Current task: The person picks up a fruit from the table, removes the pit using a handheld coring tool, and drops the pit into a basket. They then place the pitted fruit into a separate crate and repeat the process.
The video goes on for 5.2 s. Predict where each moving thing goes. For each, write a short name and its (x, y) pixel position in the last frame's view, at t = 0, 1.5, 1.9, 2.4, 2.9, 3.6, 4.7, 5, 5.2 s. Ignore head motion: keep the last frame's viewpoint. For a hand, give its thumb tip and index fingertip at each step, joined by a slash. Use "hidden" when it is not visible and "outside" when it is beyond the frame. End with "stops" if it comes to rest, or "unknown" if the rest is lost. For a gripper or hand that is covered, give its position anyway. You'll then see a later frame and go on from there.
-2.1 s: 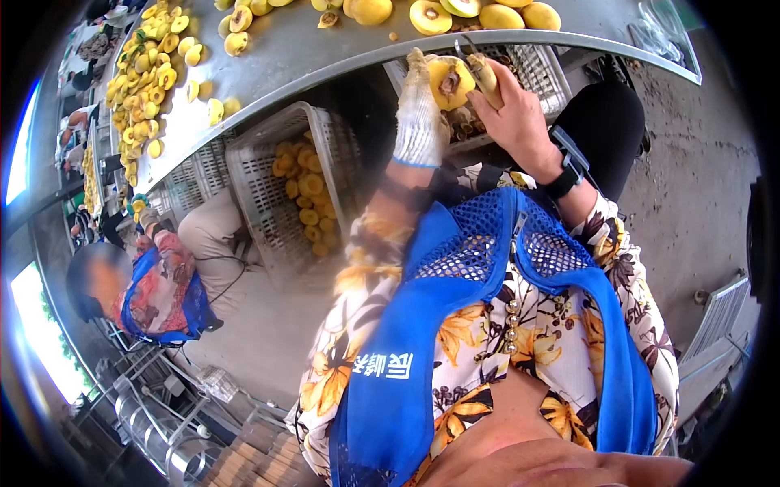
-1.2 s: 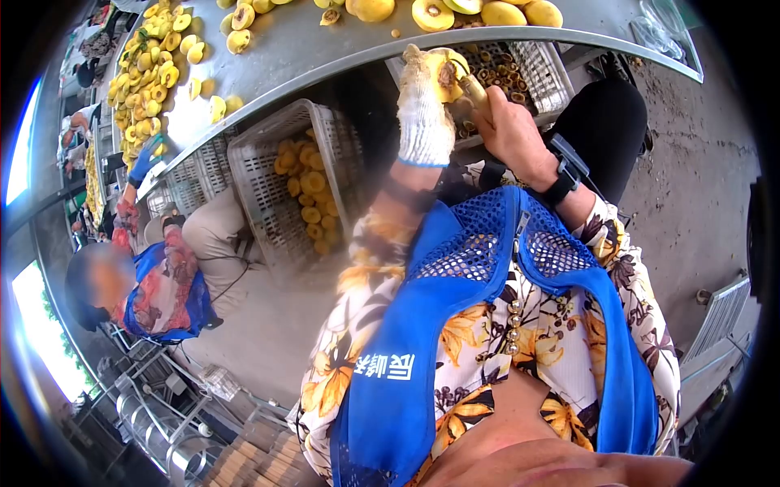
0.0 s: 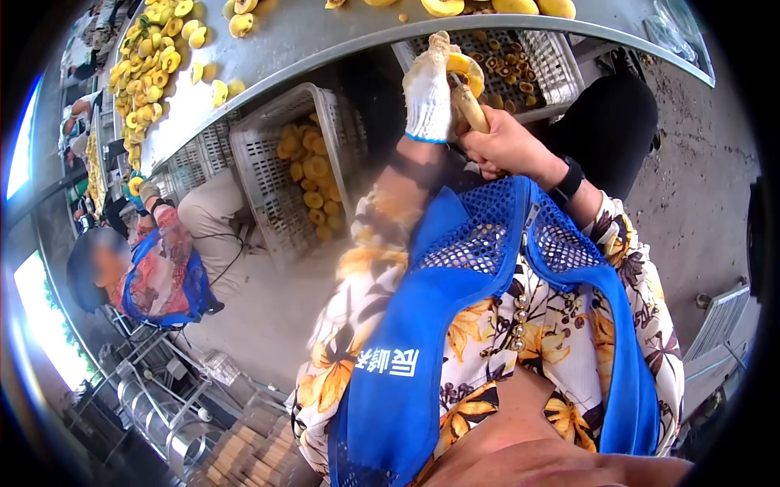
wooden-handled coring tool: (468, 105) (425, 93) (441, 97) (482, 53) (476, 68) (468, 85) (478, 57) (475, 70) (475, 74)
yellow peach half: (464, 75) (433, 82) (410, 83) (429, 92) (435, 86) hidden hidden hidden hidden
yellow peach half: (442, 5) (442, 5) (442, 5) (442, 5) (442, 5) (442, 5) (449, 51) (453, 55) (455, 58)
left hand: (441, 41)/(459, 55) (393, 74)/(414, 56) (373, 78)/(397, 62) (411, 81)/(413, 67) (413, 85)/(418, 69) (288, 61)/(281, 66) (419, 29)/(451, 32) (420, 35)/(442, 35) (424, 36)/(444, 35)
right hand: (465, 140)/(460, 133) (433, 117)/(435, 93) (434, 120)/(448, 106) (474, 72)/(484, 64) (447, 121)/(446, 106) (482, 104)/(486, 101) (473, 81)/(493, 76) (476, 95)/(499, 92) (481, 102)/(499, 97)

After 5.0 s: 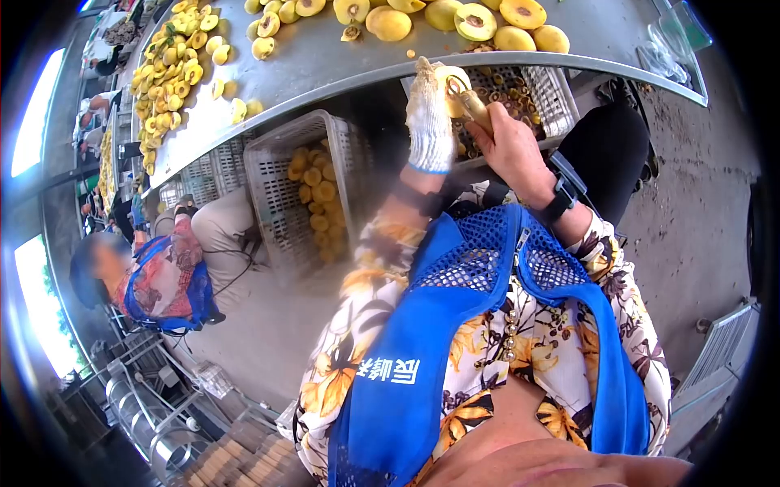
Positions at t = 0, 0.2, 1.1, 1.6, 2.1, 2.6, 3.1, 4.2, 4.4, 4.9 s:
wooden-handled coring tool: (472, 105) (472, 108) (461, 134) (459, 134) (499, 104) (454, 122) (501, 125) (467, 103) (472, 106) (463, 129)
yellow peach half: (453, 90) (454, 93) (460, 106) (459, 106) (431, 101) (472, 110) (333, 140) hidden hidden hidden
yellow peach half: (391, 24) (391, 24) (391, 24) (391, 24) (391, 24) (391, 24) (391, 24) (436, 89) (450, 89) (444, 106)
left hand: (425, 72)/(445, 71) (428, 73)/(445, 72) (440, 74)/(458, 86) (440, 69)/(456, 85) (389, 86)/(430, 83) (450, 87)/(467, 93) (310, 124)/(312, 129) (403, 64)/(434, 69) (417, 64)/(448, 69) (429, 61)/(454, 85)
right hand: (471, 127)/(492, 124) (476, 134)/(493, 129) (455, 160)/(457, 156) (458, 166)/(452, 157) (478, 125)/(481, 123) (461, 139)/(460, 122) (505, 137)/(514, 131) (472, 127)/(484, 117) (481, 131)/(491, 121) (470, 152)/(480, 146)

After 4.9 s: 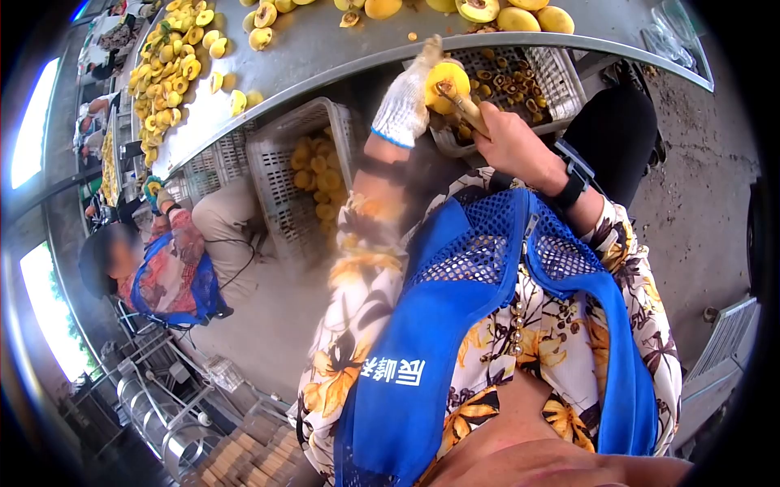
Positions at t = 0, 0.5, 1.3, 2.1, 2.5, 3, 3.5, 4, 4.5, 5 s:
wooden-handled coring tool: (467, 110) (466, 119) (505, 79) (495, 94) (466, 84) (470, 88) (471, 105) (465, 117) (469, 117) (493, 131)
yellow peach half: (446, 86) (457, 96) (423, 99) hidden hidden hidden hidden hidden hidden hidden
yellow peach half: (383, 5) (383, 5) (383, 5) (381, 11) (396, 47) (449, 70) (453, 82) (451, 100) (455, 88) (494, 108)
left hand: (429, 41)/(456, 66) (447, 64)/(461, 74) (375, 67)/(420, 75) (400, 14)/(379, 4) (346, 38)/(406, 37) (411, 43)/(454, 58) (428, 52)/(446, 61) (449, 66)/(465, 81) (446, 66)/(460, 80) (466, 63)/(488, 95)
right hand: (475, 133)/(486, 127) (466, 142)/(471, 146) (492, 95)/(502, 97) (490, 115)/(498, 111) (466, 107)/(478, 93) (479, 115)/(490, 107) (476, 126)/(482, 120) (469, 145)/(469, 144) (474, 147)/(467, 143) (492, 156)/(486, 152)

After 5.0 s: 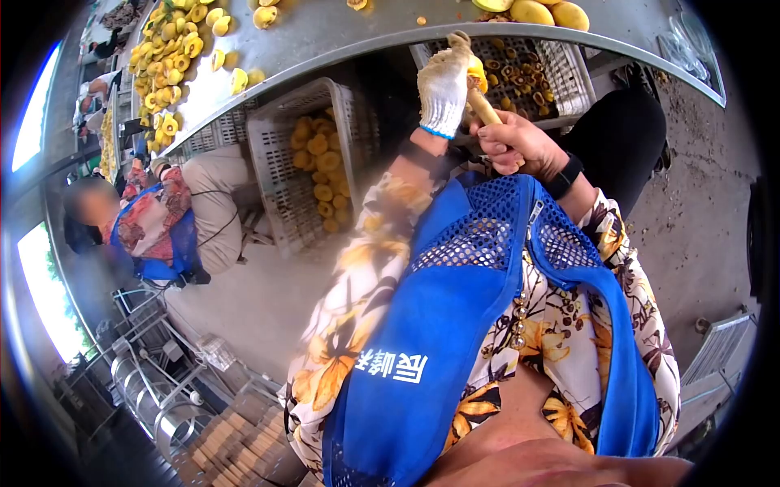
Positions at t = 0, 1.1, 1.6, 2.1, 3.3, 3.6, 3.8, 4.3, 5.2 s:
wooden-handled coring tool: (481, 107) (528, 51) (492, 15) (469, 41) (461, 76) (465, 85) (459, 89) (463, 92) (469, 85)
greenish-yellow peach half: (494, 2) outside (455, 22) (463, 58) (446, 58) (443, 61) (445, 64) (459, 67) hidden
left hand: (453, 35)/(478, 70) outside outside (465, 52)/(458, 54) (416, 22)/(438, 37) (433, 20)/(448, 40) (428, 32)/(442, 45) (450, 45)/(454, 47) outside
right hand: (479, 132)/(473, 129) (510, 65)/(515, 68) (473, 34)/(469, 28) (467, 64)/(477, 54) (473, 103)/(485, 97) (463, 103)/(478, 104) (454, 108)/(464, 108) (456, 121)/(459, 117) (465, 104)/(473, 110)

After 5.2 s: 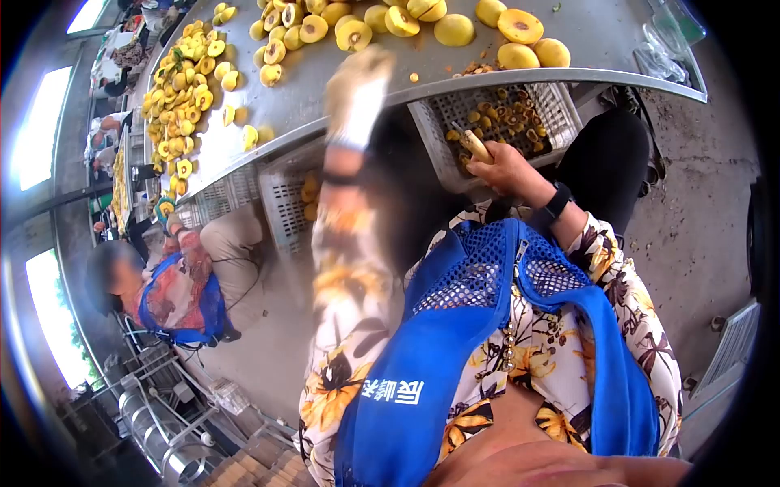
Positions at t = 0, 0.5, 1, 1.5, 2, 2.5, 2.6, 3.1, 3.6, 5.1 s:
wooden-handled coring tool: (474, 145) (501, 133) (472, 129) (466, 149) (480, 136) (481, 133) (481, 133) (488, 132) (476, 147) (500, 117)
large yellow peach half: (453, 30) (453, 39) (451, 123) (441, 128) (455, 120) (458, 120) (458, 120) (465, 110) (472, 117) hidden
left hand: (386, 64)/(380, 60) (473, 34)/(465, 28) (417, 85)/(452, 95) (437, 76)/(460, 114) (422, 75)/(460, 97) (418, 76)/(458, 92) (416, 77)/(459, 92) (430, 82)/(465, 90) (468, 103)/(466, 105) (402, 27)/(389, 22)
right hand: (471, 164)/(478, 167) (495, 149)/(500, 150) (483, 153)/(494, 145) (478, 173)/(489, 164) (486, 160)/(497, 151) (490, 158)/(500, 148) (491, 158)/(499, 148) (480, 155)/(486, 152) (472, 170)/(473, 168) (490, 137)/(494, 125)

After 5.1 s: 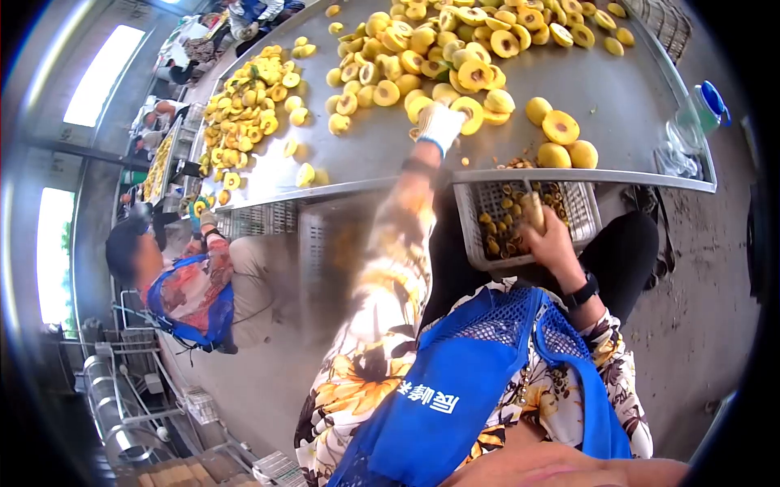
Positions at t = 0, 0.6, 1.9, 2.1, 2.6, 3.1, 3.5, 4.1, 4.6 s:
wooden-handled coring tool: (534, 208) (507, 196) (494, 234) (494, 240) (499, 236) (496, 241) stops
yellow peach half: (466, 116) (486, 202) (485, 219) (493, 217) (499, 213) (496, 222) (495, 218) (488, 223) (489, 206)
left hand: (468, 114)/(457, 106) (466, 175)/(488, 179) (470, 190)/(483, 196) (491, 202)/(493, 199) (488, 192)/(490, 189) (486, 189)/(502, 201) (483, 188)/(497, 199) (479, 193)/(495, 204) (464, 184)/(486, 192)
right hand: (523, 224)/(528, 214) (501, 215)/(512, 195) (499, 255)/(504, 247) (496, 260)/(497, 255) (498, 249)/(502, 246) (490, 262)/(490, 257) (487, 262)/(486, 252) (486, 265)/(487, 256) (481, 265)/(480, 259)

